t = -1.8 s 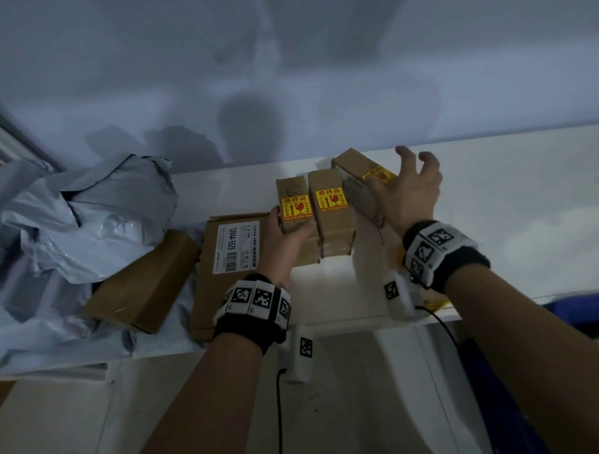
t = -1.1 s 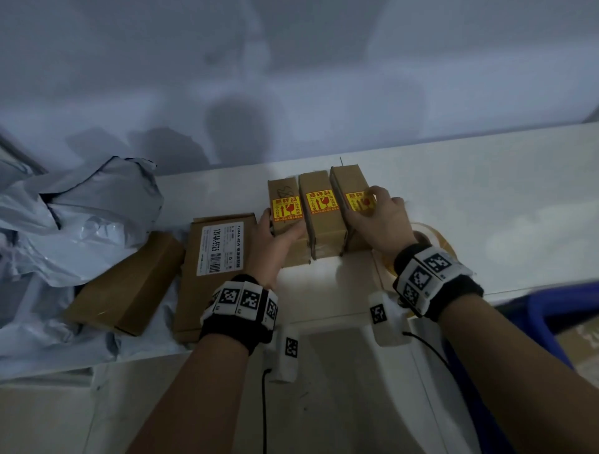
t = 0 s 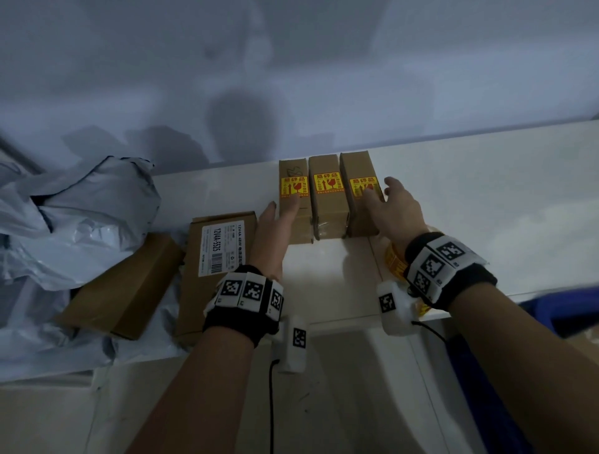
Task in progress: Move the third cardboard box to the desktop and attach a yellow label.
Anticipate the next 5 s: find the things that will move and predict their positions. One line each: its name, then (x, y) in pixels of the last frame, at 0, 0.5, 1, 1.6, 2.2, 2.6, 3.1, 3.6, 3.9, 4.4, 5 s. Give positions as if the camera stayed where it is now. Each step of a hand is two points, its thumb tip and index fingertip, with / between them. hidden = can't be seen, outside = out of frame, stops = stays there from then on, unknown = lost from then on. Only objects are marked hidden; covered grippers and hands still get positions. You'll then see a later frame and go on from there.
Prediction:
wide flat cardboard box with white shipping label: (217, 272) (217, 272) (218, 284) (241, 286) stops
roll of yellow labels: (408, 255) (408, 255) (408, 255) (408, 255) (408, 255) (408, 255) (420, 251) (422, 254) (414, 256) stops
left hand: (296, 184)/(284, 194) (219, 205)/(232, 229) (208, 250)/(216, 245) (234, 264)/(238, 252) (292, 243)/(284, 240) (358, 260)/(366, 259) (361, 269)/(358, 257) (355, 261)/(343, 239) (327, 251)/(333, 240) (356, 262)/(347, 243) (354, 265)/(349, 256)
right hand: (367, 188)/(383, 181) (340, 204)/(342, 197) (256, 270)/(266, 259) (273, 288)/(278, 274) (331, 264)/(331, 251) (394, 286)/(391, 263) (383, 271)/(384, 267) (370, 247)/(380, 238) (355, 258)/(362, 250) (363, 256)/(360, 252) (355, 261)/(353, 259)

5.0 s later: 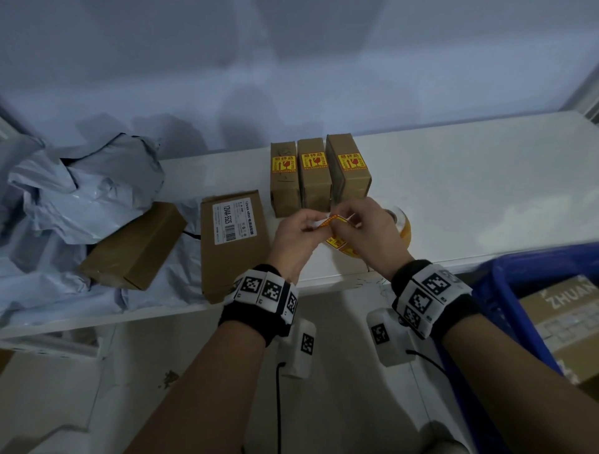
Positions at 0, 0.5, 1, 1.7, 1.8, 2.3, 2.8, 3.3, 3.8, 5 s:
wide flat cardboard box with white shipping label: (235, 243) (235, 243) (235, 243) (235, 243) (235, 243) (235, 243) (236, 243) (236, 241) (240, 230) (237, 232)
yellow fragile label: (329, 221) (326, 228) (322, 224) (316, 209) (315, 204) (291, 216) (283, 227) (275, 236) (269, 214) (253, 214)
left hand: (333, 225)/(329, 218) (336, 233)/(336, 218) (330, 250)/(334, 229) (304, 244)/(317, 223) (295, 235)/(307, 223) (238, 219)/(246, 207) (217, 228)/(201, 209) (217, 231)/(214, 232) (218, 218)/(222, 230) (228, 210)/(226, 213)
right hand: (333, 220)/(331, 218) (331, 221)/(331, 219) (326, 207)/(322, 207) (324, 199)/(332, 187) (323, 201)/(327, 186) (287, 215)/(291, 210) (275, 231)/(275, 223) (269, 241)/(265, 239) (261, 219)/(260, 213) (250, 208)/(253, 209)

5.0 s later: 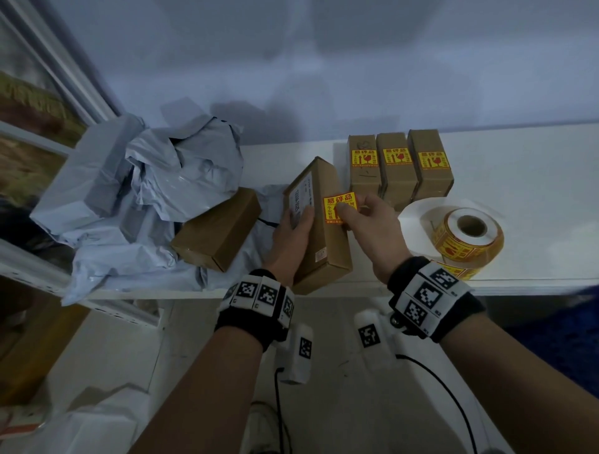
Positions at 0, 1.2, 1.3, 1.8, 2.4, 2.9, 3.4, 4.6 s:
wide flat cardboard box with white shipping label: (317, 225) (327, 238) stops
yellow fragile label: (340, 208) (338, 240) (337, 241) (341, 247) (343, 249) stops
left hand: (316, 201)/(303, 204) (315, 233)/(303, 227) (315, 233)/(302, 226) (315, 233)/(301, 225) (315, 234)/(300, 224) (319, 233)/(297, 222) (332, 232)/(301, 219) (332, 233)/(302, 219)
right hand: (338, 201)/(339, 202) (339, 230)/(336, 231) (338, 232)/(336, 226) (344, 237)/(346, 232) (345, 239)/(347, 235) (341, 241)/(347, 233) (330, 239)/(355, 226) (348, 246)/(353, 218)

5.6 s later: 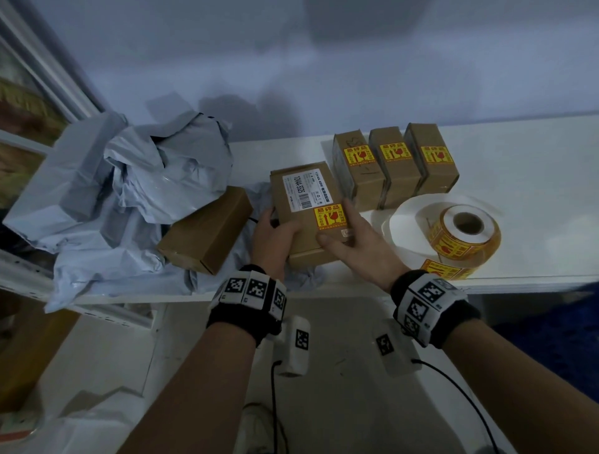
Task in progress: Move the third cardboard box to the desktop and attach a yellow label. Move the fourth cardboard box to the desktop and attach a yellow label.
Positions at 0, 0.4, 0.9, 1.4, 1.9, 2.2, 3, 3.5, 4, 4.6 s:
narrow taped cardboard box with yellow sticker: (395, 166) (395, 166) (391, 158) (410, 159) (430, 152) (436, 148) (445, 141) (446, 149) stops
narrow cardboard box with yellow sticker: (432, 159) (432, 159) (436, 154) (442, 149) (466, 143) (472, 139) (484, 137) (482, 147) stops
wide flat cardboard box with white shipping label: (311, 213) (317, 200) (316, 191) (337, 179) (360, 173) (367, 172) stops
yellow fragile label: (329, 216) (338, 207) (333, 197) (355, 186) (374, 178) (382, 177) stops
left hand: (300, 224)/(290, 202) (303, 198)/(290, 181) (300, 188)/(290, 174) (323, 176)/(318, 164) (342, 173)/(346, 161) (356, 182)/(356, 166) (354, 163)/(325, 168) (293, 201)/(291, 203) (210, 208)/(220, 206) (198, 225)/(210, 213)
right hand: (317, 236)/(325, 207) (323, 214)/(334, 184) (379, 156)/(393, 145) (414, 151)/(426, 140) (431, 149)/(437, 147) (437, 145)/(444, 142) (432, 149)/(441, 143) (347, 214)/(355, 208) (254, 233)/(264, 237) (217, 202)/(235, 221)

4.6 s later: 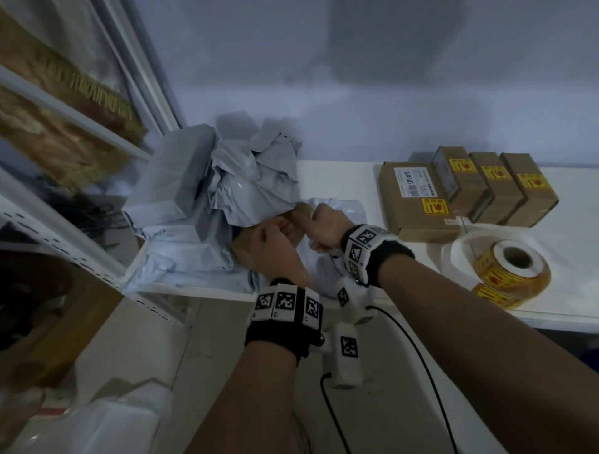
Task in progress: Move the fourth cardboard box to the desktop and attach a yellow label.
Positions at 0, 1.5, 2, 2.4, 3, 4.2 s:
oblong cardboard box with label and handwritten date: (268, 238) (394, 249) (410, 239) (411, 247) (408, 249) (431, 246)
left hand: (276, 230)/(286, 221) (410, 231)/(391, 216) (392, 220)/(405, 223) (407, 245)/(400, 233) (403, 243)/(384, 229) (448, 226)/(433, 206)
right hand: (291, 212)/(304, 231) (407, 212)/(403, 209) (425, 226)/(417, 219) (426, 242)/(432, 224) (453, 257)/(463, 241) (458, 225)/(457, 215)

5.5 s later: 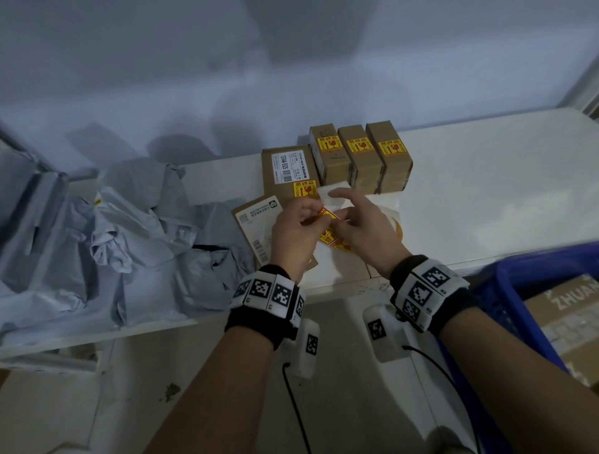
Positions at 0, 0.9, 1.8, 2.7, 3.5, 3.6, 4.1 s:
oblong cardboard box with label and handwritten date: (271, 236) (271, 236) (271, 236) (271, 236) (253, 236) (260, 232) (273, 222)
roll of yellow labels: (382, 227) (377, 236) hidden (367, 232) stops
yellow fragile label: (328, 214) (336, 231) (313, 216) (293, 215) (279, 218) (283, 212) (302, 171)
left hand: (328, 213)/(322, 206) (329, 217)/(327, 219) (305, 204)/(301, 203) (266, 199)/(265, 196) (264, 199)/(244, 199) (273, 205)/(247, 195) (284, 217)/(265, 188)
right hand: (333, 223)/(327, 198) (350, 206)/(338, 214) (357, 198)/(363, 215) (301, 215)/(305, 212) (289, 218)/(291, 215) (292, 211)/(291, 208) (309, 185)/(314, 181)

